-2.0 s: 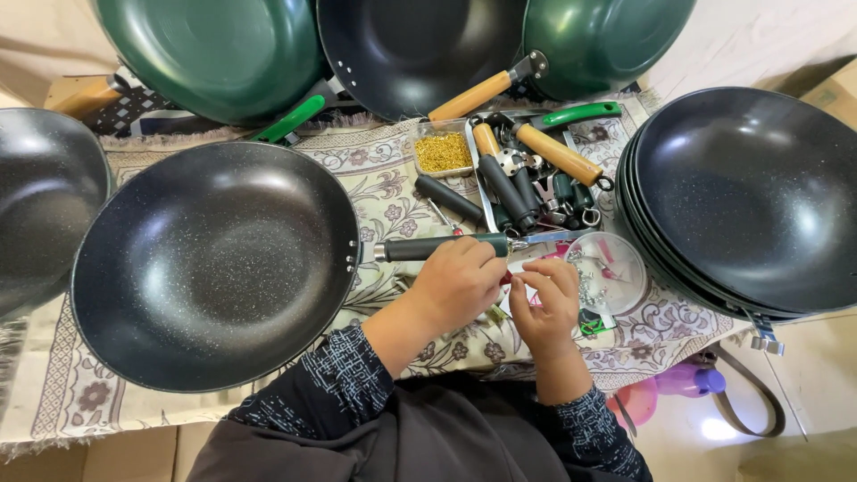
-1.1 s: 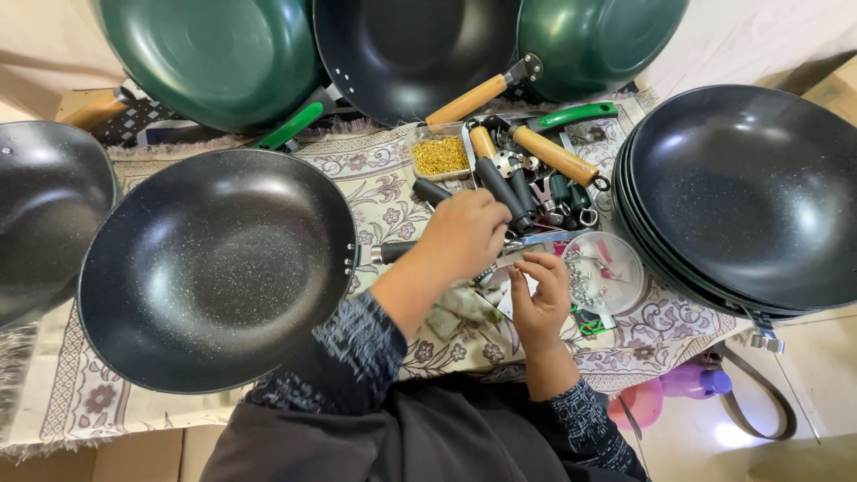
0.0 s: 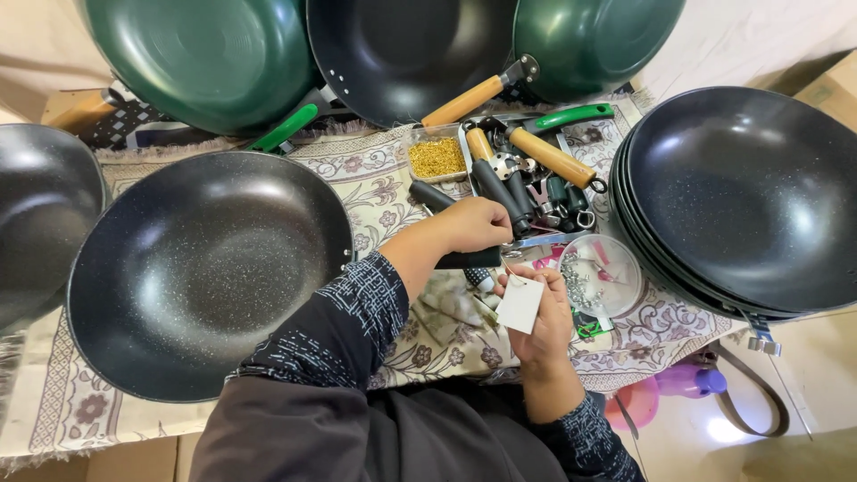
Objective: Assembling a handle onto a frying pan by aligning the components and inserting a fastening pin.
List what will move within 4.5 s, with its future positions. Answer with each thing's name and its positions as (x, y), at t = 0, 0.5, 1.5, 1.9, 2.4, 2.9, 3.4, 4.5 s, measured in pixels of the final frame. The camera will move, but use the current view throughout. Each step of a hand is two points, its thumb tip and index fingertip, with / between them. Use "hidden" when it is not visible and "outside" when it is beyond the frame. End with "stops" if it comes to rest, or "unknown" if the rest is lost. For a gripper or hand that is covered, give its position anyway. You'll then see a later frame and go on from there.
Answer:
white paper hang tag: (520, 304) (538, 304) (529, 314) (528, 302) (541, 301) (529, 291) (534, 310) (515, 313)
left hand: (510, 235)/(506, 239) (507, 243)/(505, 248) (510, 243)/(516, 247) (527, 231)/(532, 227) (524, 306)/(523, 311) (511, 319)/(504, 321) (492, 311)/(490, 318) (507, 232)/(513, 230)
right hand: (541, 275)/(536, 275) (550, 285)/(544, 285) (549, 292)/(549, 292) (552, 284)/(551, 282) (566, 281)/(564, 279) (567, 280)/(563, 281) (539, 283)/(550, 282) (527, 269)/(522, 270)

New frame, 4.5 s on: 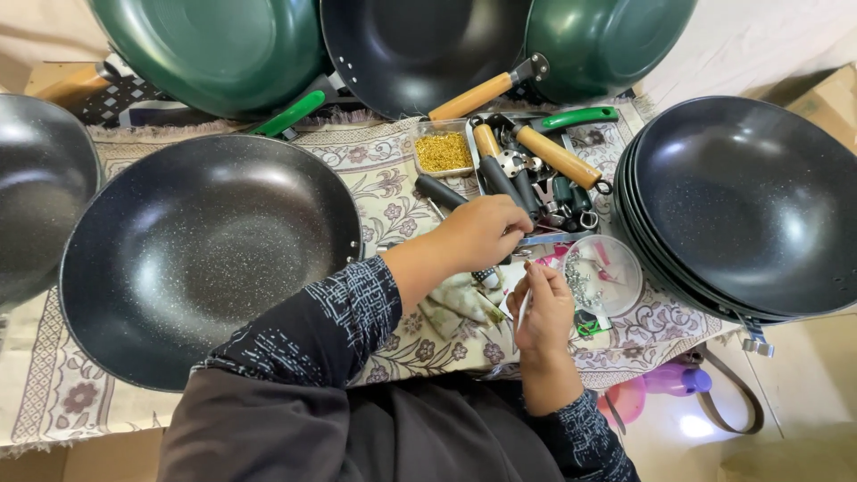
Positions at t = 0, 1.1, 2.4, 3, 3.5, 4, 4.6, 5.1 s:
white paper hang tag: (522, 311) (528, 291) (507, 284) (518, 290) (523, 282) (525, 281) stops
left hand: (520, 230)/(526, 228) (527, 248)/(530, 248) (529, 257)/(532, 255) (531, 260)/(540, 259) (532, 261)/(544, 268) (533, 263)/(549, 267) (543, 267)/(550, 266) (543, 263)/(546, 266)
right hand: (535, 267)/(530, 268) (538, 294)/(534, 274) (518, 269)/(523, 268) (534, 295)/(541, 289) (537, 284)/(528, 282) (544, 272)/(546, 269) (542, 266)/(557, 293) (538, 266)/(555, 292)

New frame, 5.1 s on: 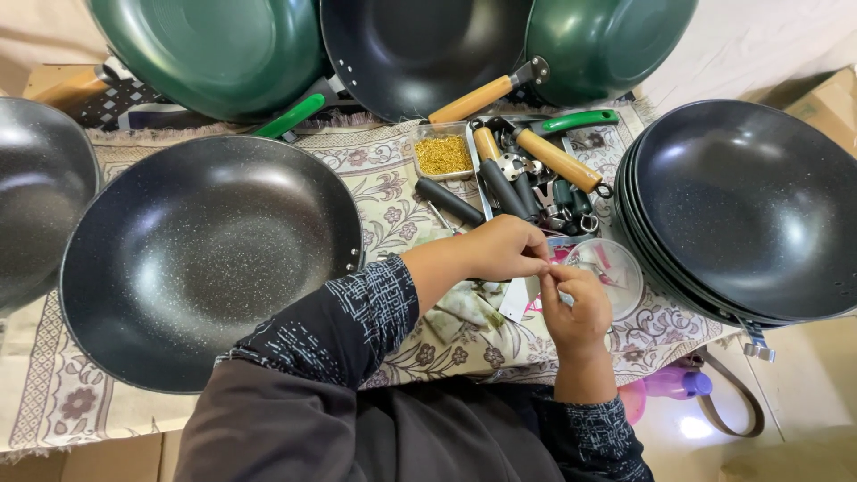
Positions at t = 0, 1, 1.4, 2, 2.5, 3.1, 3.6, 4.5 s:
right hand: (540, 266)/(557, 292) (550, 268)/(552, 270) stops

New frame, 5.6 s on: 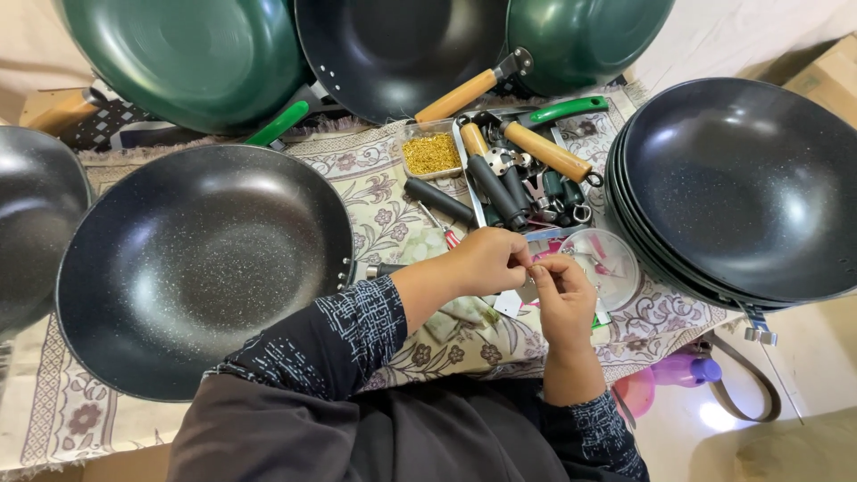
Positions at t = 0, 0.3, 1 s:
white paper hang tag: (526, 289) (527, 276) (511, 270)
left hand: (519, 268)/(529, 269) (515, 253)/(523, 240) (188, 345)/(188, 313)
right hand: (536, 265)/(534, 265) (554, 261)/(551, 255) (431, 342)/(425, 314)

